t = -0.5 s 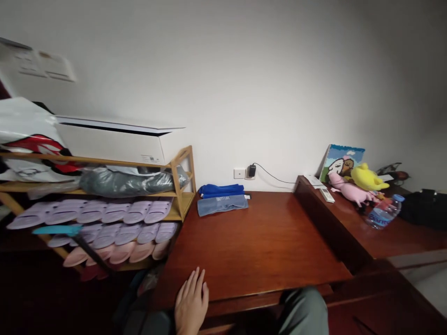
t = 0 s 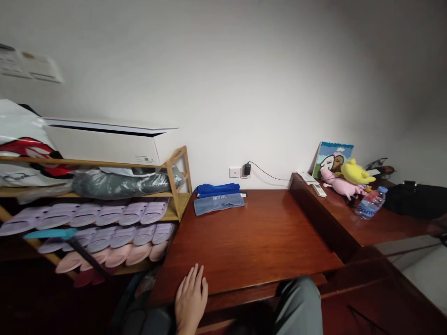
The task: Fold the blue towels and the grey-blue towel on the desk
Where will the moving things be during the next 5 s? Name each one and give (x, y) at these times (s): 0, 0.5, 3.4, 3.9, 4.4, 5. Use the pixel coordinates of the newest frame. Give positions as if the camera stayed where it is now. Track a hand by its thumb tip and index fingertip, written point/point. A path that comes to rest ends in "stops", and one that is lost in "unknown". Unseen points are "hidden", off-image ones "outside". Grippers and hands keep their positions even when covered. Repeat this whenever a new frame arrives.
grey-blue towel: (219, 203) (219, 203) (224, 251) (215, 255) (219, 256) (223, 269)
left hand: (204, 280)/(204, 264) (200, 261)/(203, 255) (201, 261)/(197, 277) (177, 270)/(175, 266) (225, 254)/(229, 251) (231, 251)/(228, 260)

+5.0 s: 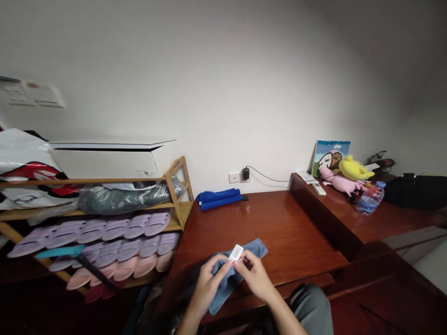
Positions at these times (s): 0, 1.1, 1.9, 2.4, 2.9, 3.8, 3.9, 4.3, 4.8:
grey-blue towel: (225, 277) (218, 268) (227, 254) (237, 256) (247, 263) (241, 264) stops
left hand: (231, 259)/(230, 267) (183, 225)/(182, 230) (159, 202)/(156, 203) unknown
right hand: (233, 263)/(234, 266) (266, 264)/(272, 263) (295, 244)/(300, 246) (342, 237)/(337, 233) (307, 210)/(305, 208) (277, 233)/(277, 227) (271, 230)/(270, 224) (268, 229)/(268, 223) (278, 228)/(277, 221)

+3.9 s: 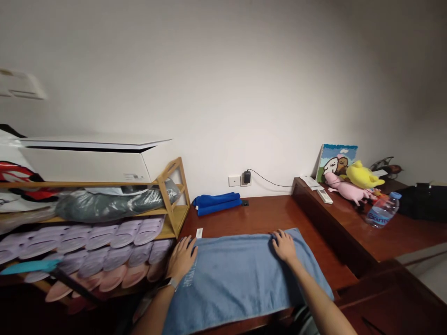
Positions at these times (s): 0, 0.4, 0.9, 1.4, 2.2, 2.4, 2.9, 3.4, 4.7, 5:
left hand: (200, 246)/(201, 243) (197, 248)/(197, 240) (194, 248)/(193, 239) (193, 249)/(193, 240) (191, 249)/(190, 240) (189, 248)/(189, 240) (191, 251)/(190, 242) (188, 262)/(189, 251) (169, 305)/(174, 287) (171, 290)/(176, 273)
right hand: (274, 241)/(273, 233) (271, 238)/(270, 231) (281, 237)/(280, 229) (288, 238)/(289, 230) (288, 239)/(291, 230) (288, 238)/(291, 230) (287, 241)/(289, 232) (284, 247)/(285, 236) (305, 274)/(303, 260) (301, 258)/(299, 247)

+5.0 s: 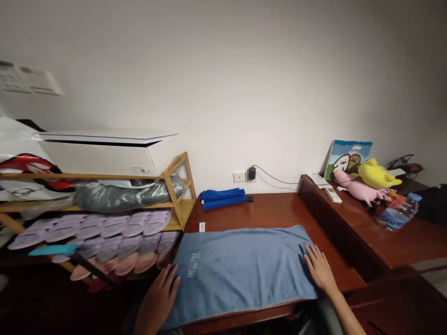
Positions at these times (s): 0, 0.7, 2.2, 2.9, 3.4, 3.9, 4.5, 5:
grey-blue towel: (242, 271) (245, 270) (249, 270) (251, 267) (241, 270) (243, 266) (228, 266) (206, 277)
left hand: (176, 279)/(181, 263) (195, 242)/(196, 233) (197, 242)/(197, 233) (195, 241)/(196, 232) (227, 245)/(232, 242) unknown
right hand: (305, 256)/(303, 245) (292, 235)/(294, 227) (294, 236)/(295, 227) unknown

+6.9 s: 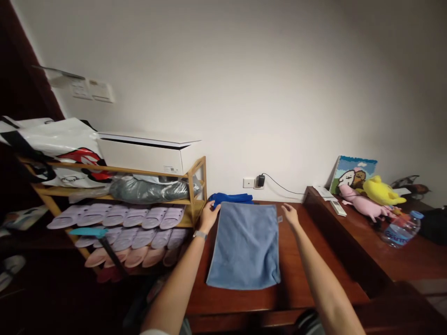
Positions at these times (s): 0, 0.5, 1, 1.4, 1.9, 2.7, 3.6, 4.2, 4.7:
grey-blue towel: (246, 246) (246, 248) (249, 245) (248, 247) (248, 253) (246, 256) (240, 262) (245, 267) (244, 267)
left hand: (220, 202)/(218, 206) (213, 279)/(211, 282) (216, 265)/(213, 271) (216, 271)/(211, 277) (212, 278)/(214, 277) (245, 276)/(247, 261) (242, 272)/(240, 259) (238, 276)/(239, 261) (259, 277)/(262, 262)
right hand: (280, 202)/(279, 206) (275, 274)/(275, 276) (286, 257)/(281, 258) (287, 258)/(283, 259) (282, 275)/(282, 274) (262, 273)/(272, 262) (263, 257)/(264, 244) (263, 273)/(268, 260) (262, 273)/(263, 260)

